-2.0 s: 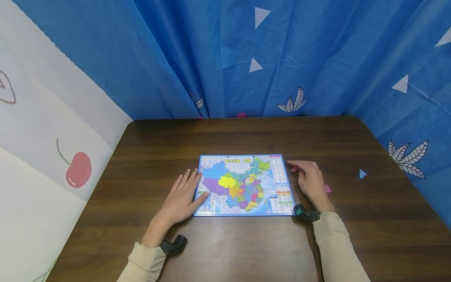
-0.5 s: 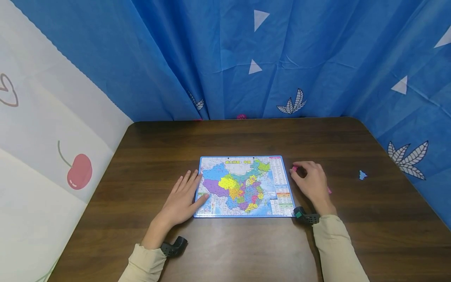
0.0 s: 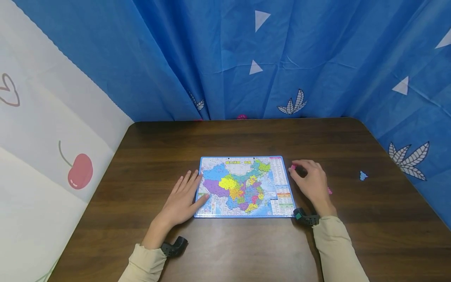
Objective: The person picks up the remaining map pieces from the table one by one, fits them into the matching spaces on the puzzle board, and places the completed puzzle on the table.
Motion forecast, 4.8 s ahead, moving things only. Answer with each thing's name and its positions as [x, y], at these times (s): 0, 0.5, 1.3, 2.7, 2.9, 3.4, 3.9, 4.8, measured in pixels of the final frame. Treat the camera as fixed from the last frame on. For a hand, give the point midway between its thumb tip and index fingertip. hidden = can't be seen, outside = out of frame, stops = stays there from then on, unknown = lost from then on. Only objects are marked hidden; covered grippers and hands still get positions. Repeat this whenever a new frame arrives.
pinkish-red map puzzle piece: [293, 167] [288, 166] [282, 168] [270, 169] [269, 170] [265, 172] [261, 175] [257, 179]
right hand: [294, 168] [289, 167] [283, 168] [269, 172] [268, 173] [264, 175] [260, 177] [256, 180]

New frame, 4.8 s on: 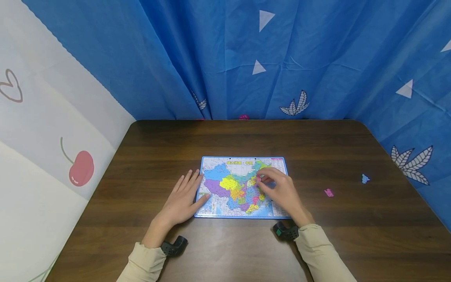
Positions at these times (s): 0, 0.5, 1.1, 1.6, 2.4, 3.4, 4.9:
pinkish-red map puzzle piece: [258, 179] [255, 181] [251, 183] [250, 183] stops
right hand: [257, 181] [254, 182] [250, 184] [249, 185] [247, 187] [248, 188] [245, 192]

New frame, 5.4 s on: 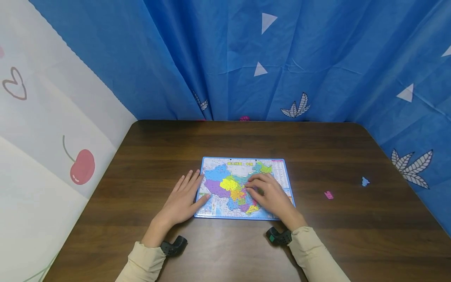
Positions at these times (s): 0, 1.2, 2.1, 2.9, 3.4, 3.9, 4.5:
right hand: [246, 191] [249, 184] [250, 184] [257, 181] [268, 175] [277, 173] [292, 170]

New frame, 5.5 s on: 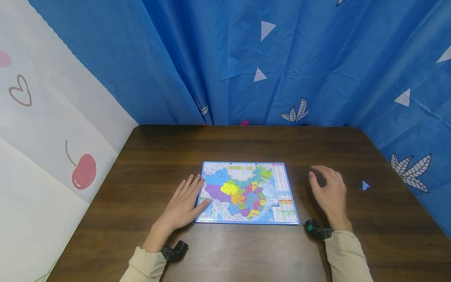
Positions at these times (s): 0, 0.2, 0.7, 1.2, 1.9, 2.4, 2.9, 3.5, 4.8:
blue map puzzle piece: [365, 186] [365, 186] [365, 186] hidden hidden hidden hidden hidden [337, 181]
right hand: [314, 172] [319, 172] [331, 172] [347, 174] [355, 181] [355, 183] [355, 184] [351, 184] [343, 180]

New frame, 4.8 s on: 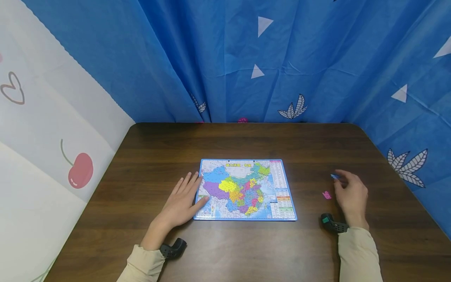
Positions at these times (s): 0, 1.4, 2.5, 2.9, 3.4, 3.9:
blue map puzzle piece: [335, 177] [324, 175] [314, 175] [309, 174] stops
right hand: [340, 177] [332, 178] [319, 177] [314, 177] [315, 175] [312, 177]

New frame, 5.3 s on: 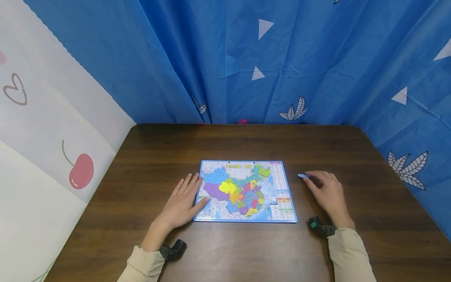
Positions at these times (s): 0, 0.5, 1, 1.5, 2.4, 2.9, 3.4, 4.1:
blue map puzzle piece: [303, 176] [298, 175] [294, 174] [287, 172] [279, 172] [271, 172] [264, 175] [263, 176]
right hand: [308, 178] [304, 177] [299, 176] [292, 174] [280, 175] [272, 175] [264, 177] [264, 179]

